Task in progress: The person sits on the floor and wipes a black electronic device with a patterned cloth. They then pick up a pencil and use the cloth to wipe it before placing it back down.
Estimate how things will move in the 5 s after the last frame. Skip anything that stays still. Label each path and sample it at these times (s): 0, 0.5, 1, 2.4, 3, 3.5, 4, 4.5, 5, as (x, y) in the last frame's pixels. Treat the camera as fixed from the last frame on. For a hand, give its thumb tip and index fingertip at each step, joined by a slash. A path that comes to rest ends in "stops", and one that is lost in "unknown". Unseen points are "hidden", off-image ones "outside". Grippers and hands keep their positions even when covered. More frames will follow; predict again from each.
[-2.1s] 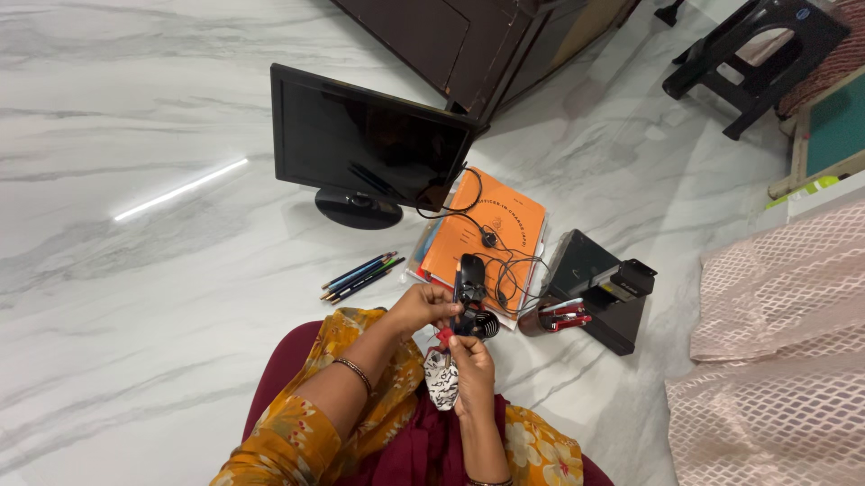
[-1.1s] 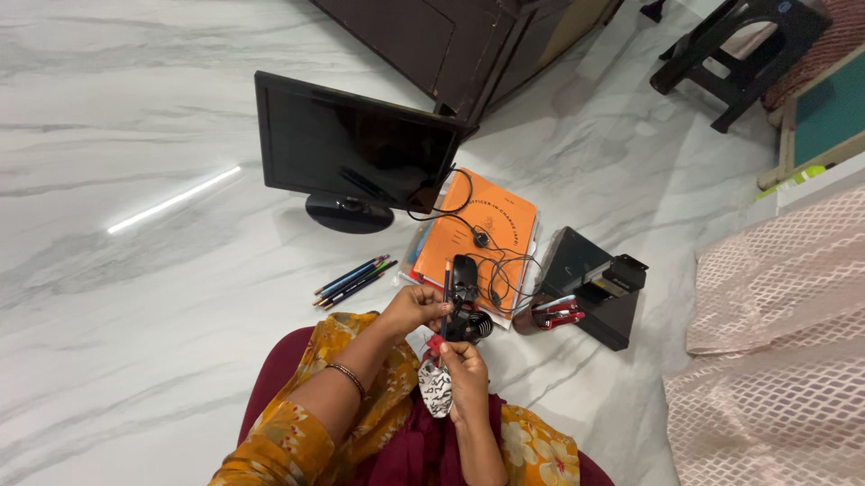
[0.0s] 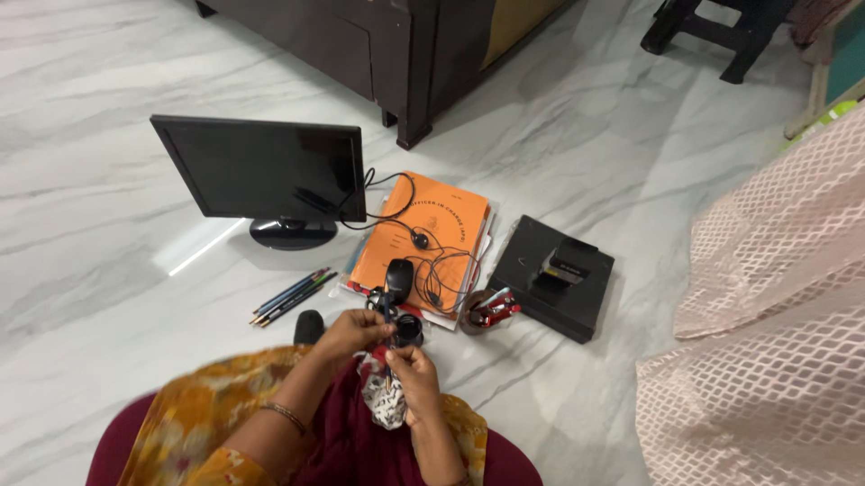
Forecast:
patterned white, black and red cloth: (383, 394) (382, 390) (378, 424) (387, 435) (419, 427) (389, 404) (380, 385) (372, 393) (373, 398)
dark blue sharpened pencil: (389, 332) (378, 331) (382, 366) (400, 375) (438, 350) (386, 341) (386, 347) (381, 332) (373, 327)
left hand: (393, 328)/(390, 332) (380, 324)/(380, 330) (386, 347)/(383, 354) outside/(251, 472) (232, 408)/(231, 364) (360, 342)/(354, 321) (389, 328)/(392, 327) (385, 323)/(385, 324) (376, 312)/(371, 314)
right hand: (388, 352)/(392, 353) (383, 349)/(385, 350) (385, 376)/(388, 379) (402, 389)/(405, 392) (438, 375)/(440, 377) (394, 362)/(397, 362) (388, 344)/(389, 346) (378, 354)/(382, 357) (380, 361)/(383, 363)

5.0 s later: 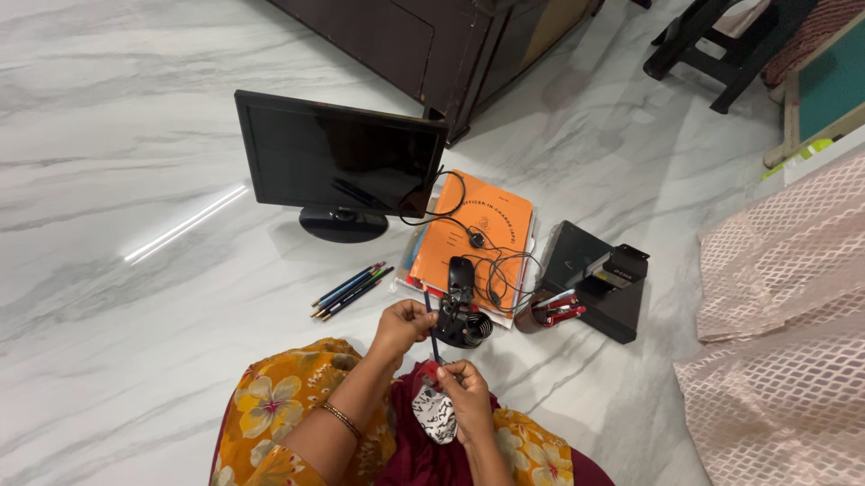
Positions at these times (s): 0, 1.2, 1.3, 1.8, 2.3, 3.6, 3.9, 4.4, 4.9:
patterned white, black and red cloth: (434, 410) (442, 409) (457, 400) (476, 388) (470, 398) (488, 384) (470, 398) (489, 385) (512, 376)
dark blue sharpened pencil: (432, 332) (450, 363) (454, 361) (461, 386) (459, 383) (490, 364) (481, 353) (489, 364) (498, 369)
left hand: (435, 315)/(429, 317) (453, 349)/(456, 350) (456, 356)/(458, 356) (463, 386)/(464, 382) (459, 380)/(467, 383) (463, 387)/(469, 382) (464, 380)/(465, 374) (463, 389)/(468, 383) (461, 394)/(467, 389)
right hand: (441, 370)/(444, 372) (466, 369)/(467, 370) (487, 365)/(487, 364) (495, 357)/(494, 347) (483, 365)/(482, 356) (507, 355)/(508, 347) (478, 364)/(477, 356) (506, 355)/(505, 348) (544, 358)/(546, 350)

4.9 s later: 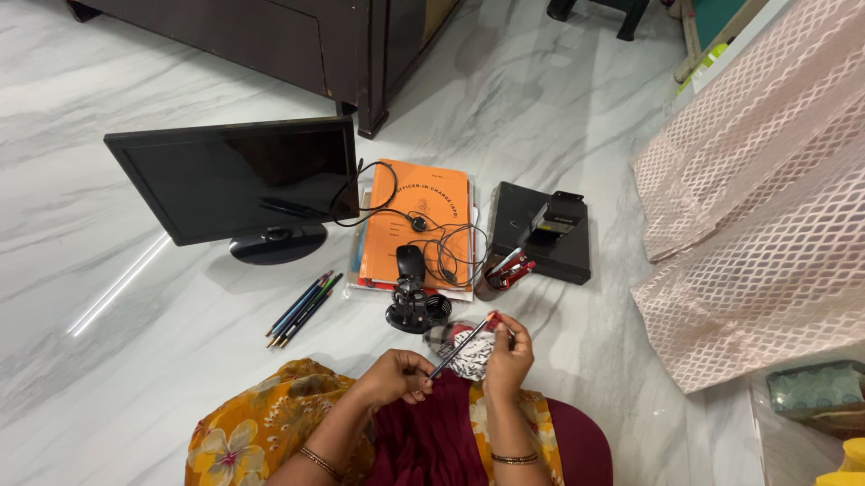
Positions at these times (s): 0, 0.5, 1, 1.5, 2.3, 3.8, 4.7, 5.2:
patterned white, black and red cloth: (469, 352) (460, 378) (445, 378) (439, 374) (481, 369) (453, 374) stops
dark blue sharpened pencil: (458, 348) (458, 349) (445, 340) (439, 338) (437, 337) hidden hidden (280, 310)
left hand: (427, 382)/(433, 376) (430, 374)/(435, 368) (437, 341)/(438, 324) (439, 353)/(441, 326) (438, 359)/(437, 323) (368, 335)/(365, 324) (302, 339)/(299, 332) (305, 339)/(303, 333)
right hand: (499, 326)/(500, 318) (473, 335)/(469, 328) (453, 344)/(454, 334) (448, 343)/(447, 331) (443, 338)/(443, 322) (376, 384)/(373, 367) (306, 360)/(306, 345) (311, 349)/(306, 341)

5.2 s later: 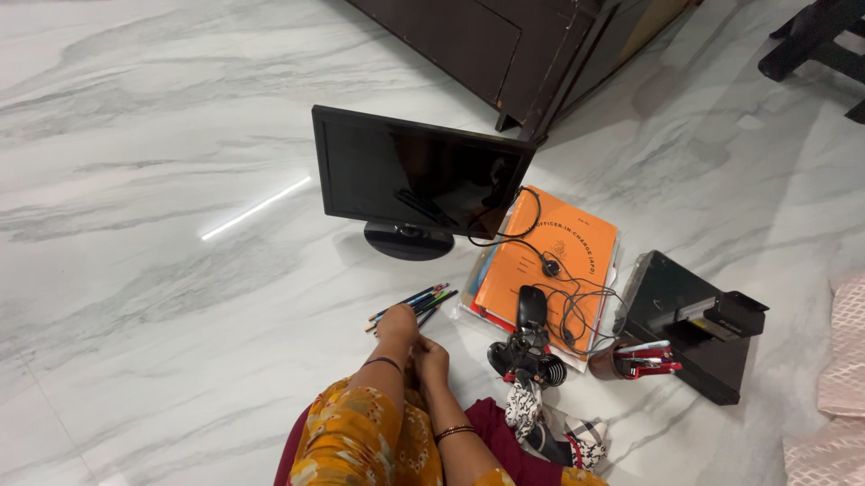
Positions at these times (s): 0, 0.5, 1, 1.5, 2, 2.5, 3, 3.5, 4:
dark navy pencil: (422, 321) (425, 326) (433, 325) (458, 318) (484, 331) (515, 372) (511, 372) (514, 372) (515, 361)
left hand: (408, 328)/(407, 321) (410, 331)/(405, 324) (423, 333)/(415, 331) (452, 325)/(450, 323) (477, 341)/(475, 339) (512, 385)/(506, 378) (506, 395)/(501, 383) (511, 394)/(505, 385) (509, 388)/(506, 377)
right hand: (412, 342)/(409, 331) (415, 338)/(411, 333) (423, 337)/(423, 336) (454, 330)/(453, 329) (481, 346)/(481, 342) (519, 393)/(518, 385) (512, 403)/(509, 394) (512, 406)/(515, 393) (524, 411)/(526, 402)

